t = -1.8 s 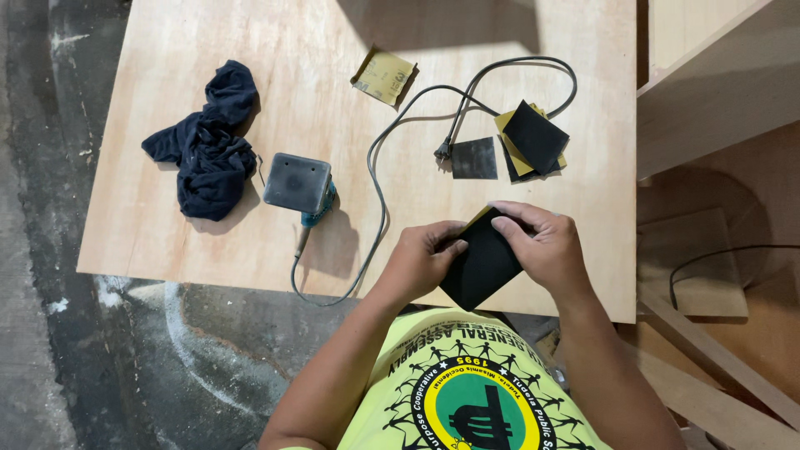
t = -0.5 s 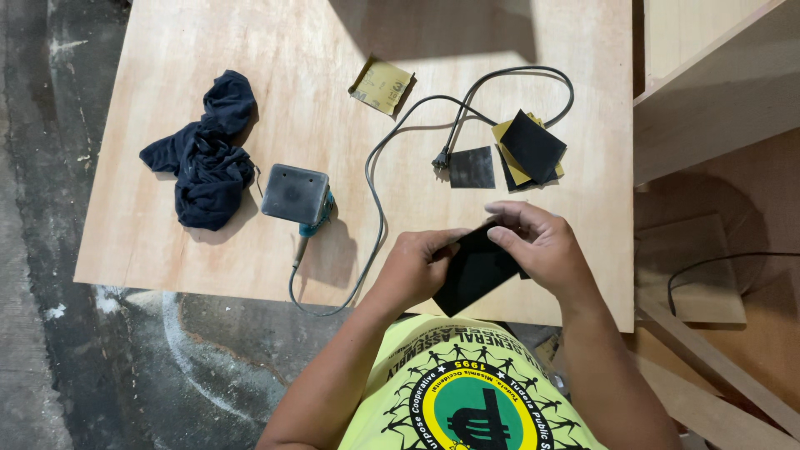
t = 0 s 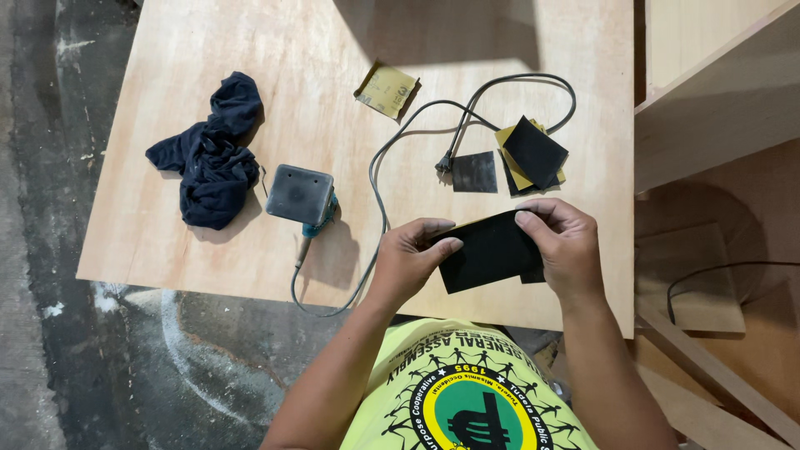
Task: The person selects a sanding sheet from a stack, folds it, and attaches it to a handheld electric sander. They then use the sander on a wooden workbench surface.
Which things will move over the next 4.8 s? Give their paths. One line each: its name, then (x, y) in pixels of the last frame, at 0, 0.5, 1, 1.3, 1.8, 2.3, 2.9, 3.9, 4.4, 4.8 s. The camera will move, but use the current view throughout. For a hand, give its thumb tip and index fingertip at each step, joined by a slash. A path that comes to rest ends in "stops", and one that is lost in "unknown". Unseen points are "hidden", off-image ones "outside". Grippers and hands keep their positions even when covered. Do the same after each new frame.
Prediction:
black sandpaper sheet with yellow 3M backing: (488, 251) (482, 251) (477, 258) (474, 254) (461, 235) (456, 217) (435, 218) (434, 232) (438, 241) (449, 244)
left hand: (457, 243)/(453, 223) (449, 231)/(448, 223) (458, 245)/(461, 224) (462, 235)/(464, 223) (444, 222)/(443, 216) (428, 207)/(429, 205) (404, 206)/(405, 205) (408, 216)/(410, 214) (411, 228)/(413, 227) (423, 230)/(426, 229)
right hand: (517, 213)/(519, 207) (512, 217)/(517, 194) (499, 220)/(502, 195) (492, 217)/(494, 191) (480, 206)/(480, 171) (451, 223)/(461, 213) (439, 226)/(451, 215) (460, 213)/(469, 217) (474, 211)/(477, 210) (489, 210)/(487, 215)

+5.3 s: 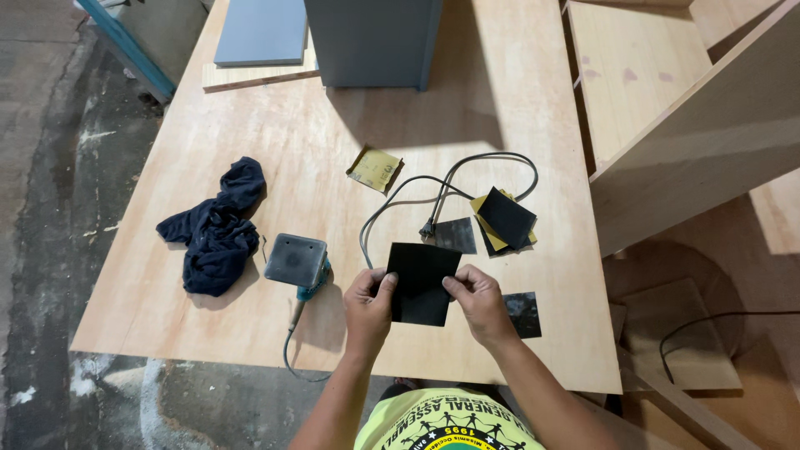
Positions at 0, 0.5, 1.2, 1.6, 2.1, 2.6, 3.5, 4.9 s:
black sandpaper sheet with yellow 3M backing: (421, 284) (406, 264) (406, 253) (409, 249) (398, 247) (408, 262) (428, 289) (441, 296)
left hand: (393, 272)/(395, 272) (374, 259)/(377, 257) (374, 248)/(377, 248) (377, 245)/(381, 243) (373, 244)/(375, 244) (379, 254)/(382, 255) (400, 278)/(403, 283) (451, 294)/(442, 293)
right hand: (444, 278)/(448, 285) (430, 262)/(427, 268) (431, 265)/(433, 279) (435, 270)/(436, 277) (430, 272)/(434, 257) (433, 257)/(437, 260) (461, 254)/(462, 265) (526, 328)/(529, 311)

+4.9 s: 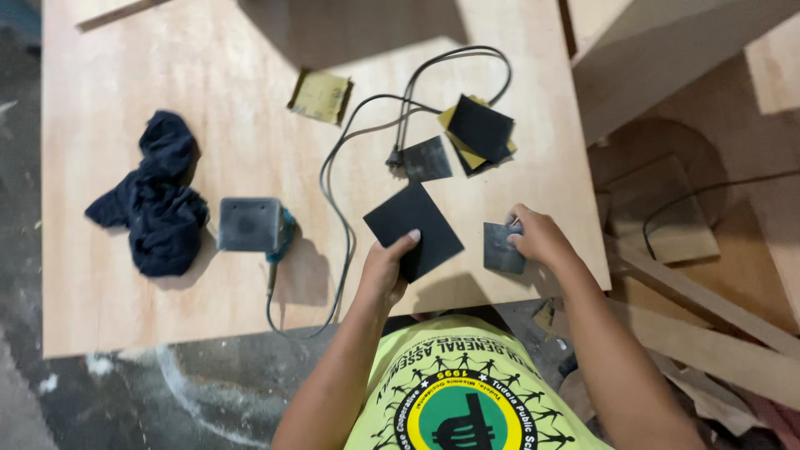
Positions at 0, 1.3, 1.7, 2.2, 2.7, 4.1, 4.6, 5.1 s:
black sandpaper sheet with yellow 3M backing: (414, 231) (384, 206) (386, 208) (369, 206) (381, 213) (389, 212) (399, 212) (401, 218)
dark metal scraper blade: (504, 247) (425, 245) (431, 243) (442, 221) (433, 235) (429, 230) (433, 196) (429, 196)
left hand: (423, 228)/(415, 227) (404, 208)/(388, 203) (408, 213)/(392, 205) (391, 208)/(379, 202) (383, 196)/(378, 197) (374, 196)/(370, 192) (380, 197)/(374, 193) (384, 195)/(379, 193)
right hand: (509, 243)/(511, 225) (440, 222)/(440, 219) (446, 217)/(447, 215) (468, 201)/(468, 199) (452, 212)/(453, 205) (435, 200)/(438, 195) (439, 191)/(443, 187) (438, 191)/(440, 186)

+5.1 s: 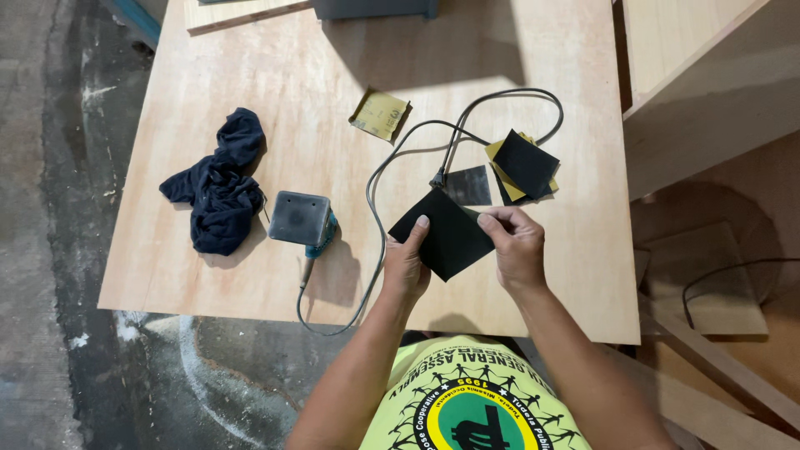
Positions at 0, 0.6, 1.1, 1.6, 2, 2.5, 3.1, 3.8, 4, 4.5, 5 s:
black sandpaper sheet with yellow 3M backing: (441, 234) (438, 233) (444, 234) (446, 238) (433, 244) (444, 249) (490, 239) (437, 303) (412, 304) (292, 201) (365, 139)
yellow-backed 3M sandpaper piece: hidden hidden hidden hidden hidden (464, 226) (525, 226) (519, 162) stops
dark metal scraper blade: (474, 214) (466, 214) (468, 212) (437, 200) (459, 193) (521, 258) stops
left hand: (429, 210)/(424, 208) (421, 211)/(418, 207) (425, 213)/(423, 210) (429, 216)/(427, 214) (415, 221)/(412, 221) (426, 225)/(425, 227) (470, 227)/(474, 235) (419, 283)/(422, 290) (390, 289)/(392, 298) (252, 221)/(256, 242) (249, 187)/(245, 177)
right hand: (479, 214)/(483, 210) (467, 217)/(470, 214) (472, 213)/(477, 212) (470, 209)/(473, 206) (486, 195)/(490, 193) (537, 234)/(539, 233) (533, 227)/(529, 215) (460, 294)/(441, 263) (433, 297)/(418, 279) (330, 232)/(330, 222) (364, 175)/(373, 164)

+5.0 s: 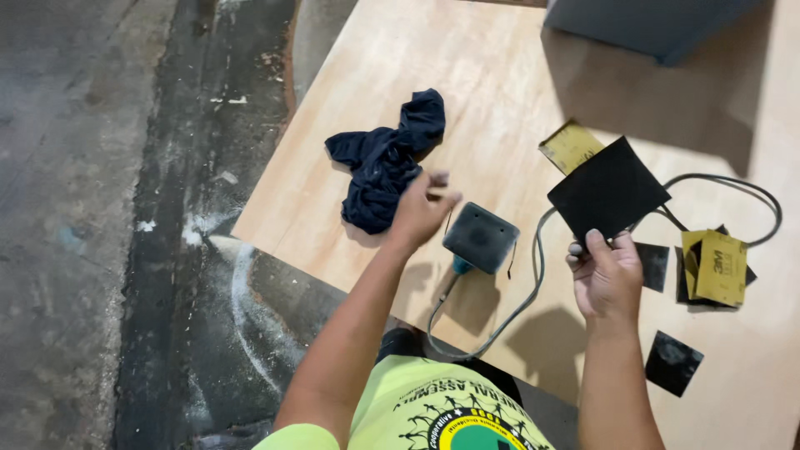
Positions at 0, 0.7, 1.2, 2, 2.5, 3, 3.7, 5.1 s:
black sandpaper sheet with yellow 3M backing: (609, 195) (509, 213) (487, 202) (519, 207) (531, 235) (519, 236) (516, 221) (499, 233)
blue corded palm sander: (480, 240) (495, 265) (478, 256) (493, 269) (481, 291) (476, 298) (490, 280) (491, 282)
left hand: (458, 194)/(447, 177) (491, 261)/(469, 228) (463, 250)/(442, 232) (481, 272)/(464, 239) (474, 302)/(458, 270) (472, 316)/(451, 288) (477, 290)/(465, 256) (474, 290)/(466, 253)
right hand: (590, 231)/(601, 222) (528, 225)/(526, 227) (515, 224)/(516, 215) (539, 232)/(538, 239) (541, 267)/(535, 269) (534, 263)/(528, 266) (553, 241)/(549, 226) (507, 249)/(506, 208)

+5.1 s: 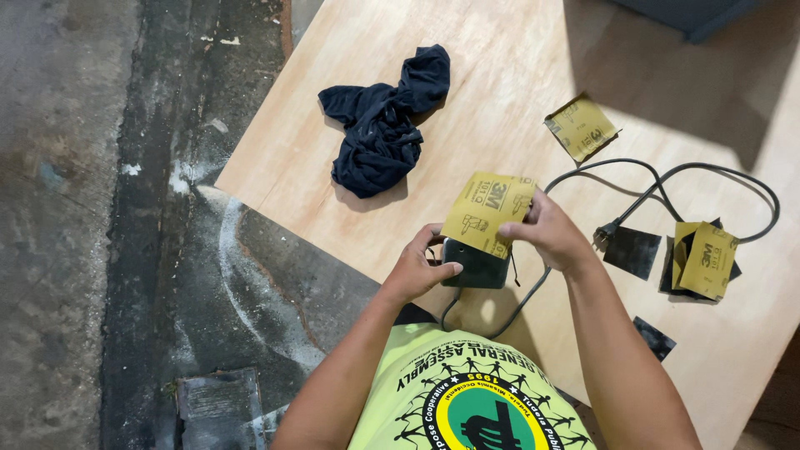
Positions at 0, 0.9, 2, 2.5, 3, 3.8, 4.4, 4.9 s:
black sandpaper sheet with yellow 3M backing: (489, 214) (492, 196) (488, 195) (498, 225) (489, 226) (502, 216) (511, 197) (512, 197)
blue corded palm sander: (475, 262) (477, 261) (477, 256) (473, 282) (473, 283) (481, 274) (482, 256) (482, 256)
left hand: (457, 269)/(453, 232) (458, 269)/(455, 229) (458, 262)/(456, 225) (452, 291)/(445, 248) (453, 284)/(452, 247) (463, 261)/(462, 242) (464, 236)/(465, 222) (464, 233)/(461, 226)
right hand: (495, 232)/(498, 188) (504, 214)/(507, 168) (500, 229)/(503, 176) (506, 260)/(502, 238) (503, 260)/(499, 239) (515, 251)/(513, 233) (523, 236)/(520, 223) (529, 234)/(525, 216)

